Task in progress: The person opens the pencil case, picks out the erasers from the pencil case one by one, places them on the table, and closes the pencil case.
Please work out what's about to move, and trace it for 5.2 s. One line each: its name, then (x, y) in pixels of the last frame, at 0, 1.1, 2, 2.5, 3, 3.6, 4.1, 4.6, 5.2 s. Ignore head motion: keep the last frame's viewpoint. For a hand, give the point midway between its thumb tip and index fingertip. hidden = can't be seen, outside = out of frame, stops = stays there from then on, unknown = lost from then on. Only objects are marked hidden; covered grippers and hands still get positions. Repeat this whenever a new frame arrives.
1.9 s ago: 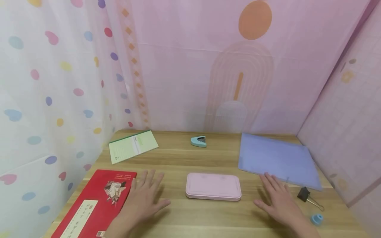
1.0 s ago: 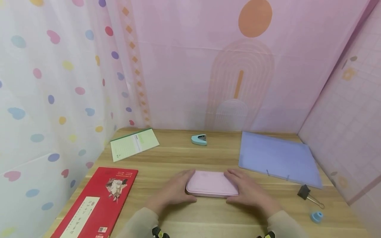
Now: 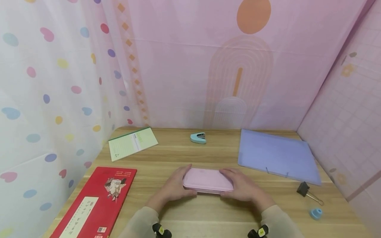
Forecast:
left hand: (186, 177) (194, 182) (199, 183) (198, 184) (198, 184) (191, 176) stops
right hand: (210, 180) (203, 183) (204, 187) (204, 188) (204, 188) (204, 185) stops

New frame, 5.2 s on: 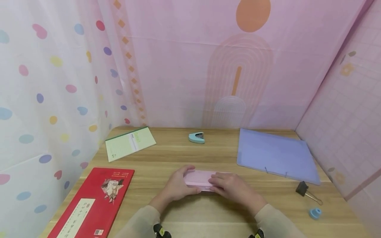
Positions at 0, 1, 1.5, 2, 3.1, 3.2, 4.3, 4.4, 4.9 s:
left hand: (190, 176) (189, 176) (189, 180) (188, 182) (180, 179) (180, 179) (178, 177) stops
right hand: (200, 185) (202, 184) (217, 188) (218, 187) (224, 168) (223, 163) (224, 161) (224, 161) (221, 160)

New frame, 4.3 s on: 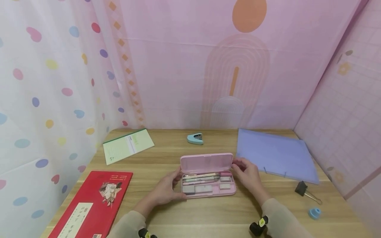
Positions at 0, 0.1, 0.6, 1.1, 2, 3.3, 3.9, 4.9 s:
pink pencil case: (208, 178) (207, 178) (205, 178) (198, 175) (195, 172) stops
pink eraser: (226, 174) (226, 174) (226, 174) (226, 174) (226, 174) (210, 166) (223, 167) (235, 178)
left hand: (176, 179) (176, 178) (174, 178) (169, 177) stops
right hand: (223, 162) (222, 162) (220, 161) (212, 160) (210, 163) (204, 169) (219, 167) (229, 176)

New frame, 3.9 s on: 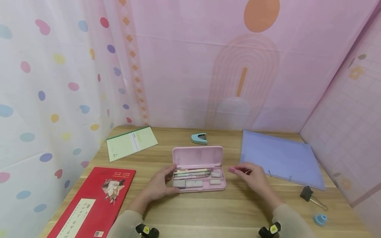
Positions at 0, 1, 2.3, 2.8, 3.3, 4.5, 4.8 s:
pink eraser: (233, 170) (243, 181) (240, 177) hidden hidden hidden hidden
right hand: (224, 168) (233, 178) (231, 174) (221, 170) (211, 177) (207, 173) (207, 173)

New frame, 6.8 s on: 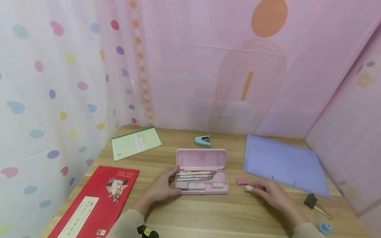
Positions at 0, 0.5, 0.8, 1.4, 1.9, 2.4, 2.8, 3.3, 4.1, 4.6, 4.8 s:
white eraser: (249, 188) (250, 191) (246, 190) (239, 182) (241, 183) (241, 184) hidden hidden hidden hidden hidden
right hand: (240, 186) (242, 190) (239, 188) (233, 182) (233, 183) (234, 183) (226, 181) (212, 185) stops

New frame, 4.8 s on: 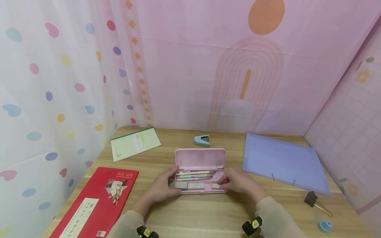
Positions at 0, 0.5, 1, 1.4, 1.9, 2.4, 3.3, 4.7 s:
white eraser: (216, 186) (218, 185) (239, 182) (247, 192) (245, 192) (241, 187) hidden (241, 185)
right hand: (210, 185) (211, 186) (231, 185) (240, 192) (238, 192) (234, 187) (221, 184) (177, 185)

